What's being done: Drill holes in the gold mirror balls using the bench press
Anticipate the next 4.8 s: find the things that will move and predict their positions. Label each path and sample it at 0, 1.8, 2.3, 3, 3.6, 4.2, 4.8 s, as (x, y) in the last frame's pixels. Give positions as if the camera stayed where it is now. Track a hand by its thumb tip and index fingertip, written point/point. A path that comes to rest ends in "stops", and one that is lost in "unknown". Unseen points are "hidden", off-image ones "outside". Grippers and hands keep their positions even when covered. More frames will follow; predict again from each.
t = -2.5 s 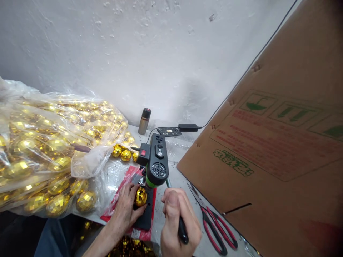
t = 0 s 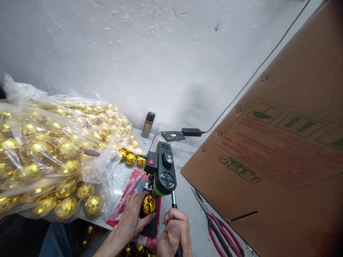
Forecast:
drill press lever with black grip: (176, 230) (185, 228) (187, 230) (187, 231) (178, 232) stops
gold mirror ball: (131, 159) (135, 164) (145, 201) (150, 206) stops
left hand: (148, 212)/(148, 194) (137, 167)/(133, 161) (145, 204)/(144, 190) (149, 209)/(148, 198) stops
right hand: (173, 221)/(162, 232) (179, 209)/(169, 225) (179, 210)/(170, 222) (178, 210)/(169, 223) (174, 220)/(162, 232) stops

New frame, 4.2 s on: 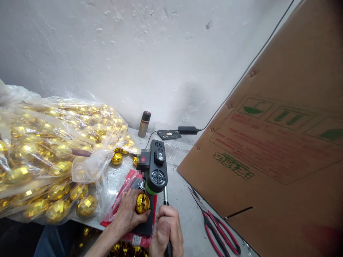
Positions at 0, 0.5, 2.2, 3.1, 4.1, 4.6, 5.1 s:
gold mirror ball: (117, 159) (117, 159) (125, 165) (142, 208) (146, 202) (144, 198) (142, 200)
left hand: (146, 209)/(144, 197) (146, 210)/(144, 197) (128, 168)/(126, 162) (140, 209)/(139, 192) (145, 213)/(145, 198) stops
right hand: (164, 218)/(152, 231) (166, 218)/(152, 230) (167, 206)/(157, 223) (165, 210)/(156, 224) (166, 210)/(156, 227) unknown

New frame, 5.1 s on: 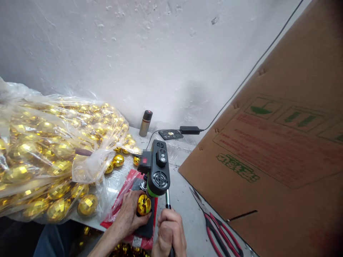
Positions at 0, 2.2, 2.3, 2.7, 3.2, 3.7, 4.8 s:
drill press lever with black grip: hidden hidden (173, 232) (181, 234) (178, 237) (173, 235) (169, 234)
gold mirror ball: (118, 161) (124, 161) (126, 164) (133, 193) (142, 203) stops
left hand: (146, 213)/(145, 197) (126, 164)/(126, 158) (130, 167)/(128, 159) (136, 192)/(132, 183) (145, 210)/(143, 195) stops

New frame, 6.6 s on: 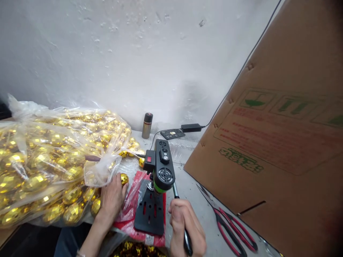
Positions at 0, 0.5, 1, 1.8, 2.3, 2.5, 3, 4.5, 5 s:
drill press lever with black grip: (183, 226) (183, 228) (190, 224) (187, 227) (180, 228) (179, 227) (179, 228) hidden hidden
gold mirror ball: (123, 180) (133, 185) (144, 201) (152, 204) (152, 204) (152, 204) (151, 204) (146, 235) hidden
left hand: (124, 182)/(122, 177) (136, 186)/(133, 177) (145, 200)/(140, 190) (153, 214)/(152, 194) (153, 215)/(152, 196) (153, 215)/(152, 195) (153, 215)/(153, 195) (147, 241)/(139, 206) unknown
right hand: (176, 208)/(168, 225) (174, 208)/(169, 226) (178, 196)/(174, 216) (177, 207)/(171, 223) (175, 215)/(165, 227) (175, 218)/(165, 231) (176, 218)/(166, 230) unknown

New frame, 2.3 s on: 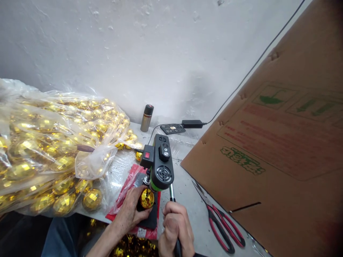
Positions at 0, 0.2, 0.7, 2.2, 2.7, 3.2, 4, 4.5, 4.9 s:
drill press lever with black grip: (175, 227) (174, 227) (174, 227) hidden hidden (177, 227) (180, 233) (185, 230) (183, 231)
gold mirror ball: (147, 198) (147, 199) (147, 199) (139, 227) hidden hidden hidden hidden hidden
gold mirror ball: hidden hidden hidden hidden hidden (125, 168) (133, 192) (142, 196) (143, 200)
left hand: (147, 207)/(147, 189) (147, 207)/(147, 189) (146, 207)/(147, 189) (139, 232)/(133, 198) unknown

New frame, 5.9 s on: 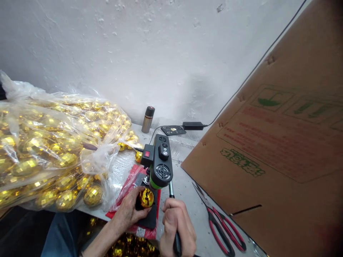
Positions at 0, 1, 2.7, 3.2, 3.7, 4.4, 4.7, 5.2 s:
drill press lever with black grip: (175, 226) (172, 224) (183, 219) hidden hidden (180, 226) (180, 226) (175, 222)
gold mirror ball: (146, 198) (147, 198) (142, 209) hidden hidden hidden hidden hidden
gold mirror ball: (139, 157) (139, 157) (139, 157) (136, 163) (133, 170) (142, 197) (144, 198) (146, 197)
left hand: (147, 207)/(146, 190) (147, 208)/(147, 191) (141, 223)/(142, 198) unknown
right hand: (169, 210)/(160, 225) (170, 212)/(157, 224) (178, 196)/(166, 213) unknown

